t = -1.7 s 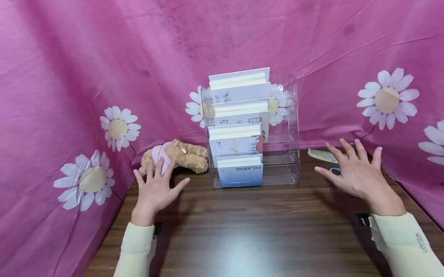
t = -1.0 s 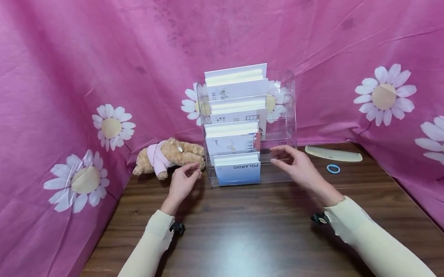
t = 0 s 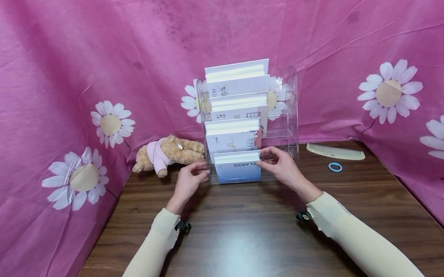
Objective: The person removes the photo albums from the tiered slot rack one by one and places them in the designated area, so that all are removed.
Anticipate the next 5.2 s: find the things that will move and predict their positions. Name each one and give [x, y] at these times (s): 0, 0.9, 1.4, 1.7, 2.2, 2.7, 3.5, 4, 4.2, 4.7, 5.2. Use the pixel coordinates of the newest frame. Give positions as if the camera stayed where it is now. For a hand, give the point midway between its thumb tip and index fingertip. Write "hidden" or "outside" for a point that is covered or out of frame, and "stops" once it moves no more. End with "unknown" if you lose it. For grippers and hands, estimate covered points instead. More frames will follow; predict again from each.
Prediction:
blue Polaroid photo album: [238, 169] [238, 168] [237, 168] [236, 167] [235, 167] [235, 166] [240, 164] [244, 162] [247, 162] [264, 163] [288, 165]
right hand: [263, 160] [261, 159] [260, 158] [258, 156] [257, 156] [257, 154] [264, 151] [269, 150] [273, 150] [294, 152] [324, 158]

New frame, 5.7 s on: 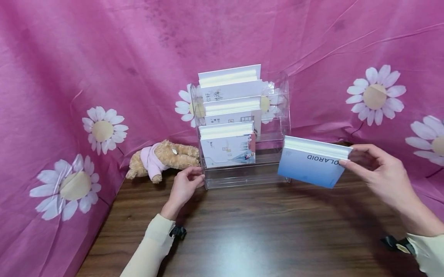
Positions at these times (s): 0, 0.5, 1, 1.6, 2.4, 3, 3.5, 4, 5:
blue Polaroid photo album: [313, 165] [329, 170] [330, 182] [327, 191] [320, 188] [318, 186] stops
right hand: [352, 158] [371, 164] [371, 175] [365, 183] [358, 179] [355, 173] [351, 175] [350, 179] [347, 181]

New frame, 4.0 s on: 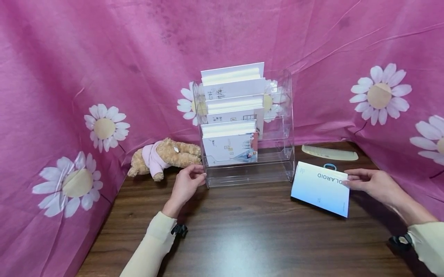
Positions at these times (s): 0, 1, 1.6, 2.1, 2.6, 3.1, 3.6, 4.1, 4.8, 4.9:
blue Polaroid photo album: [321, 190] [320, 188] [319, 188] [318, 186] [311, 184] stops
right hand: [352, 179] [350, 181] [350, 181] [348, 181] [350, 170] [332, 157] [308, 149] [286, 140] [269, 133] [267, 132]

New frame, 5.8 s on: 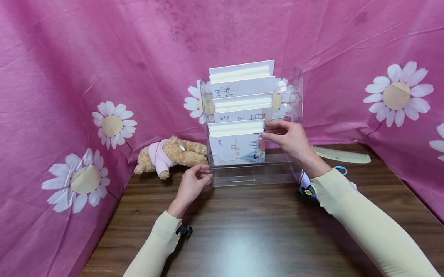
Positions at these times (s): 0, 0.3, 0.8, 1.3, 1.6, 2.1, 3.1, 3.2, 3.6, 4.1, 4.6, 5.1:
white photo album with blue and red illustration: [237, 145] [237, 145] [237, 146] [237, 146] [237, 146] [238, 146] [239, 142] [239, 142] [241, 141] [244, 139] [249, 141] [256, 143]
right hand: [268, 130] [267, 130] [266, 136] [266, 136] [266, 135] [267, 134] [269, 131] [270, 130] [271, 130] [275, 129] [281, 130] [290, 134]

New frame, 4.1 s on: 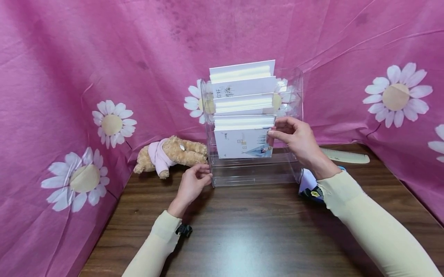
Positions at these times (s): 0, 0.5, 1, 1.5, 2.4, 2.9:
white photo album with blue and red illustration: [244, 139] [249, 141] [257, 143] [267, 145] [299, 155] [317, 159]
right hand: [275, 129] [282, 130] [291, 134] [302, 138] [338, 152] [361, 159]

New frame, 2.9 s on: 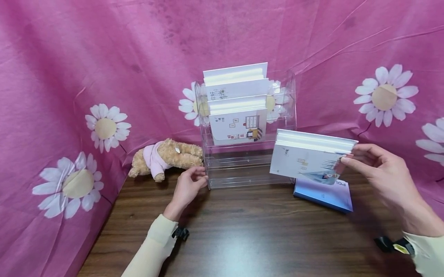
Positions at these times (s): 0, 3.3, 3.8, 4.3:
white photo album with blue and red illustration: [310, 158] hidden [399, 234] [400, 246]

